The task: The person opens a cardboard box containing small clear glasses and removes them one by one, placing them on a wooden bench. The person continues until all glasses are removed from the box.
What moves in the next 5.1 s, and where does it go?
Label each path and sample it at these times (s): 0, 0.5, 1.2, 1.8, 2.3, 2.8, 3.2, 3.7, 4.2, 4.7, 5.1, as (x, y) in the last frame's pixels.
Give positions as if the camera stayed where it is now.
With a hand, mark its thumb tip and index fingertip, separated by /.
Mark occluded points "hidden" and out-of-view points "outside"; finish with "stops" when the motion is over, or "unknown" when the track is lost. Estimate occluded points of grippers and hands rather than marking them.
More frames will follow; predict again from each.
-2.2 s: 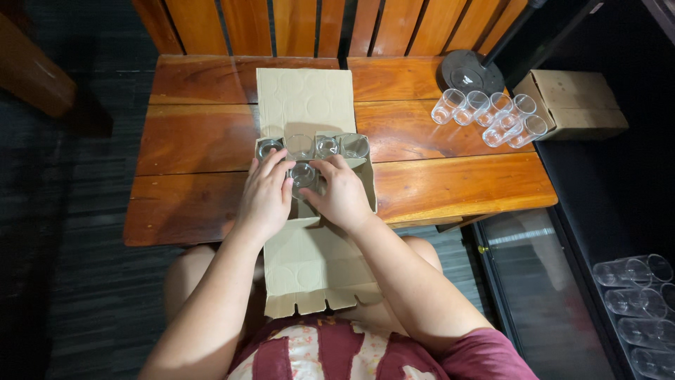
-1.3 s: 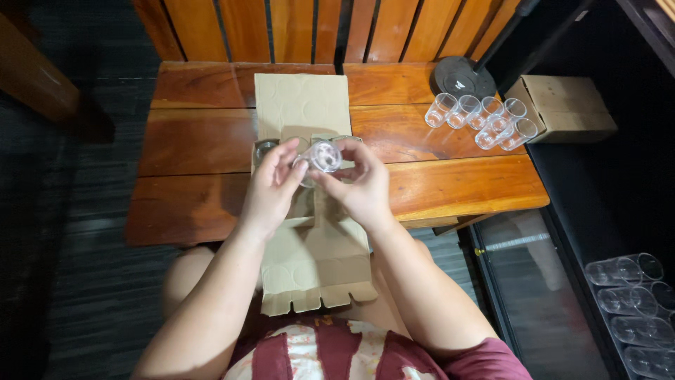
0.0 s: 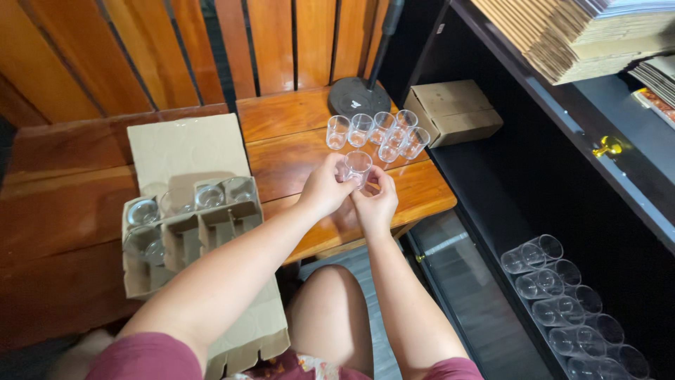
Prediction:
small clear glass: (354, 170) (370, 149) stops
left hand: (358, 181)/(346, 160) (368, 166)/(357, 145) (372, 162)/(358, 143) (359, 185)/(343, 166) (158, 218)/(149, 202) (135, 258)/(121, 235) (144, 261)/(131, 231) (143, 261)/(131, 231) (146, 261)/(132, 231) (146, 262)/(136, 231) (139, 263)/(130, 231)
right hand: (351, 183)/(370, 167) (362, 164)/(378, 152) (361, 157)/(382, 150) (359, 174)/(379, 164) (267, 201)/(278, 186) (156, 255)/(156, 226) (156, 263)/(158, 224) (164, 260)/(160, 223) stops

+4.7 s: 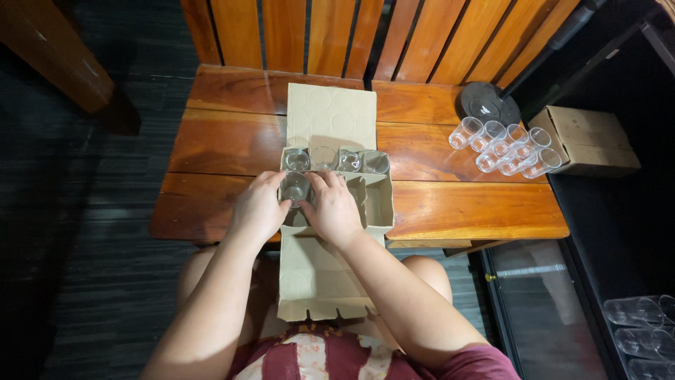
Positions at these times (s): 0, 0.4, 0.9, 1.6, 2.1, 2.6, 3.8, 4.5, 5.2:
small clear glass: (294, 189) (295, 188) (296, 189) (303, 182) (365, 174) (442, 169) (477, 150) (471, 154) (471, 154)
left hand: (288, 203)/(284, 175) (287, 203)/(285, 174) (288, 204)/(285, 175) (305, 203)/(293, 167) (370, 194)/(354, 156) (440, 186)/(439, 152) (470, 164)/(460, 144) (383, 222)/(384, 195) (276, 304)/(279, 285)
right hand: (302, 205)/(308, 176) (302, 206)/(309, 176) (303, 206)/(311, 180) (307, 200)/(317, 172) (357, 193)/(379, 160) (432, 181)/(460, 163) (467, 162)/(482, 157) (432, 245)/(436, 240) (388, 325)/(395, 290)

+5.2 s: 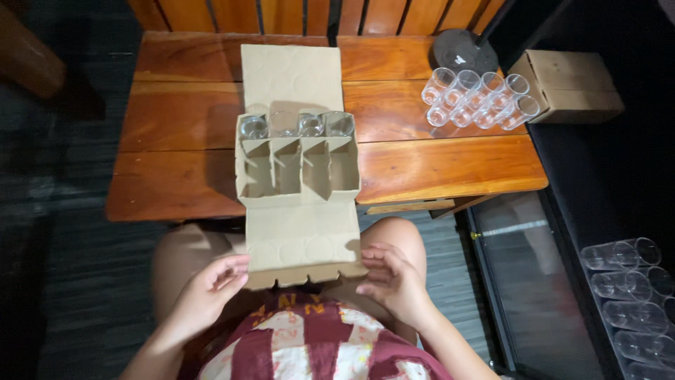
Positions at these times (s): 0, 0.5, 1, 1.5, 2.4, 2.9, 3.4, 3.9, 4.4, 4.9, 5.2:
left hand: (245, 279)/(248, 260) (244, 257)/(241, 238) (246, 188)/(238, 193) (249, 174)/(235, 177) (267, 173)/(271, 161) (306, 203)/(307, 167) (305, 208)/(307, 167) stops
right hand: (358, 291)/(364, 255) (367, 227)/(374, 205) (338, 180)/(347, 162) (337, 165)/(344, 160) stops

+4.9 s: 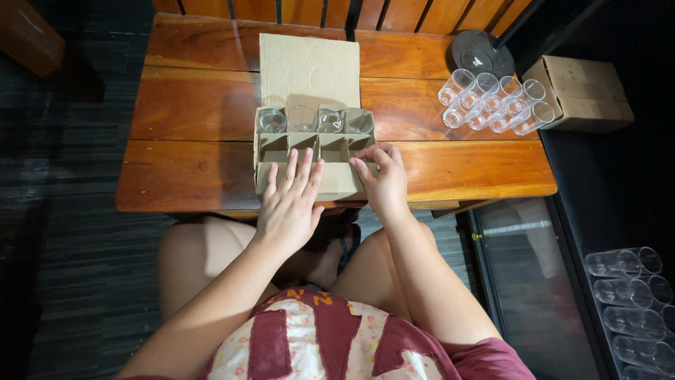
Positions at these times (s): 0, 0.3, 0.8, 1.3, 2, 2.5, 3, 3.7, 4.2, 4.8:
small clear glass: (359, 121) (359, 121) (359, 121) (360, 123) (361, 120) (361, 120) (371, 107) (456, 131) (506, 157) (532, 149)
left hand: (319, 209)/(322, 163) (319, 209)/(322, 163) (322, 210)/(324, 164) (350, 141)/(345, 120) (354, 130)/(349, 112) (353, 133)/(349, 111) (367, 121)/(368, 90) (461, 148)/(460, 107) (504, 172)/(499, 143) (523, 164)/(513, 144)
right hand: (353, 160)/(358, 156) (352, 160)/(358, 156) (352, 160)/(360, 155) (374, 140)/(380, 114) (376, 127)/(367, 109) (362, 137)/(363, 108) (368, 126)/(378, 92) (440, 149)/(477, 115) (489, 167)/(519, 150) (513, 150)/(543, 143)

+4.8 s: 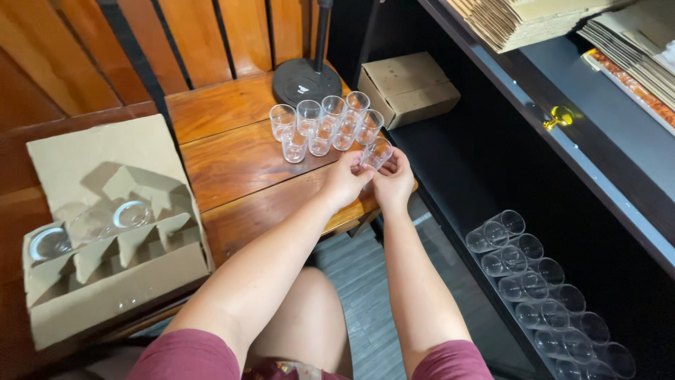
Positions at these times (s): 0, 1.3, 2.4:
left hand: (374, 172)/(362, 154) (333, 228)/(334, 209) (111, 222)/(112, 205)
right hand: (359, 162)/(383, 147) (356, 171)/(366, 164) (142, 217)/(139, 194)

